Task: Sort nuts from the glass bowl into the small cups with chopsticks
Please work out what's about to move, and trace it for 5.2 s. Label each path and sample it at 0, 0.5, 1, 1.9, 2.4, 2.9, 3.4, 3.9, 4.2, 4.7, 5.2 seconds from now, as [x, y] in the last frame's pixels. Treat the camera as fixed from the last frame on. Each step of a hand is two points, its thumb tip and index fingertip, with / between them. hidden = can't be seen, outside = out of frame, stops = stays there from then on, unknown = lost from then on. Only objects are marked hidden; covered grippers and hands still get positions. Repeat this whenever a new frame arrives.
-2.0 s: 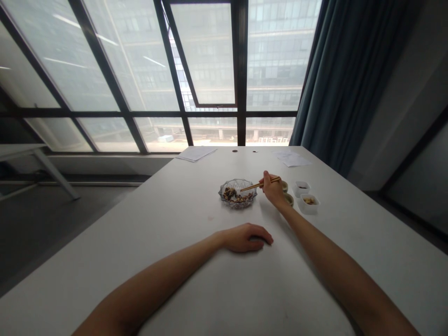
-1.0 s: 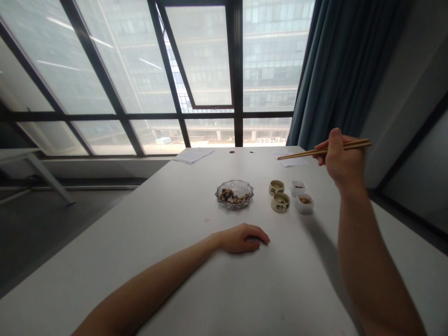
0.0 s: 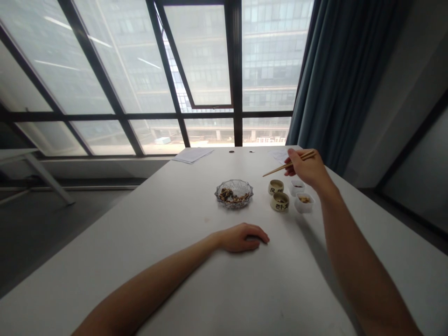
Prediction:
pair of wooden chopsticks: [288, 165] [253, 185] [253, 187] [253, 186] [252, 187] [255, 186] [259, 179] [255, 185] stops
right hand: [284, 149]/[286, 162] [247, 175]/[250, 184] [249, 175]/[251, 186] [252, 172]/[253, 185] [250, 175]/[251, 185] [256, 172]/[255, 182] [256, 166]/[258, 177] [252, 174]/[254, 184] [260, 172]/[258, 183] [263, 170]/[260, 180] [256, 173]/[257, 182]

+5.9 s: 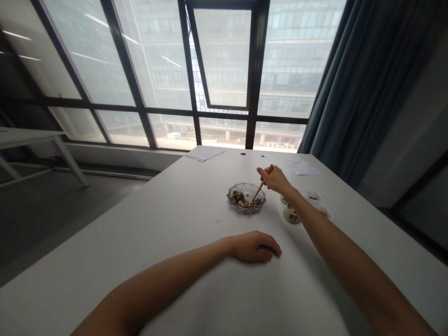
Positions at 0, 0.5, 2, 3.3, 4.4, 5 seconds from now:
pair of wooden chopsticks: [262, 183] [265, 181] [326, 186] [275, 189] [370, 201] [351, 192]
small dark dried fruit piece: hidden hidden hidden [251, 194] [318, 189] hidden
right hand: [259, 168]/[263, 180] [260, 170]/[263, 179] [323, 174]/[317, 184] [273, 178]/[272, 190] [386, 193]/[370, 198] [361, 182]/[347, 191]

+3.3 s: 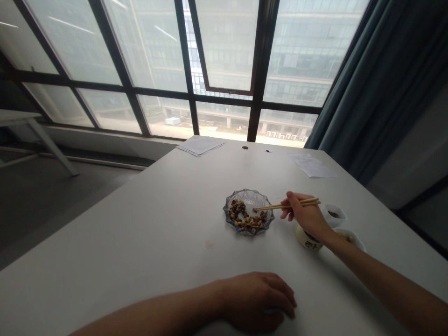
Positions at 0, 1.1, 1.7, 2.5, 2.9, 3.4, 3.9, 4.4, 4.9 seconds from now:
pair of wooden chopsticks: [287, 205] [418, 230] [402, 224] [299, 209] [289, 211] [290, 214] [297, 214] [356, 224] [390, 250]
small dark dried fruit piece: [255, 210] [339, 203] hidden hidden hidden hidden hidden hidden hidden
right hand: [286, 191]/[282, 204] [446, 222]/[420, 227] [425, 212]/[394, 220] [290, 197]/[288, 209] [281, 199]/[281, 212] [284, 204]/[282, 214] [293, 201]/[289, 212] [350, 208]/[337, 215] [390, 235]/[372, 240]

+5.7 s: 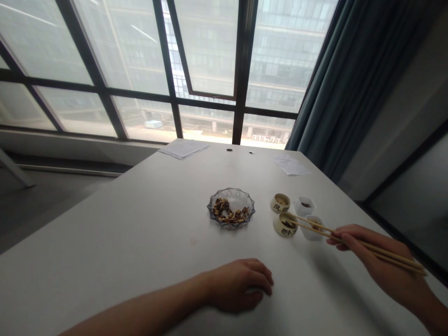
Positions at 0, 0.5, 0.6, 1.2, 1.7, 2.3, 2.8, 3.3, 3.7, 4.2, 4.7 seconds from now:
pair of wooden chopsticks: [354, 243] [274, 210] [257, 206] [244, 202] [307, 200] [386, 261] [394, 268] [325, 237] [272, 213] [247, 202] [250, 204]
small pale nut: hidden hidden hidden hidden [264, 183] [312, 221] [317, 222] hidden hidden hidden hidden
right hand: [342, 238]/[335, 234] [272, 201]/[266, 209] [256, 198]/[252, 205] [240, 194]/[239, 203] [306, 189]/[300, 193] [385, 247]/[373, 247] [399, 258]/[380, 257] unknown

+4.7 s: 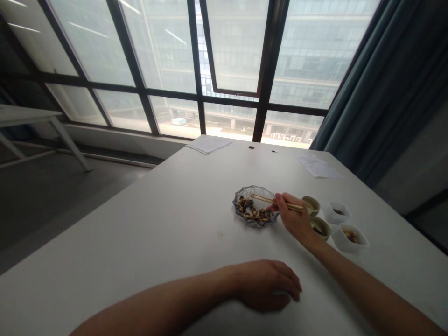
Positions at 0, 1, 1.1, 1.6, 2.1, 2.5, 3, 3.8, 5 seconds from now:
pair of wooden chopsticks: [277, 203] [330, 207] [302, 204] [272, 202] [273, 202] [343, 202] [373, 212] [296, 209] [290, 206]
right hand: [276, 194]/[274, 207] [326, 197]/[319, 202] [301, 198]/[295, 204] [268, 199]/[267, 207] [272, 194]/[269, 203] [339, 189]/[330, 194] [366, 197]/[356, 203] [295, 201]/[288, 207] [291, 196]/[284, 204]

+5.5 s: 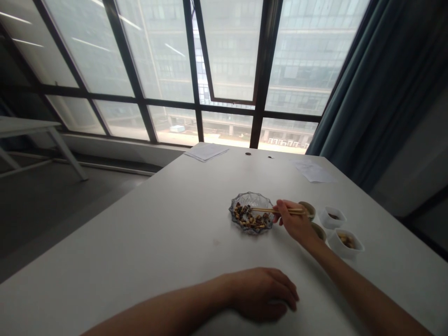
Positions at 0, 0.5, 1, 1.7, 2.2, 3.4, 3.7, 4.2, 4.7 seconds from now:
pair of wooden chopsticks: [279, 211] [274, 201] [324, 201] [405, 210] [376, 224] [274, 205] [274, 205] [274, 205] [278, 206]
right hand: [277, 200]/[273, 213] [277, 186]/[273, 201] [334, 183]/[319, 198] [407, 191]/[396, 206] [380, 206]/[358, 217] [278, 190]/[271, 205] [274, 191]/[269, 205] [277, 192]/[271, 205] [279, 194]/[275, 206]

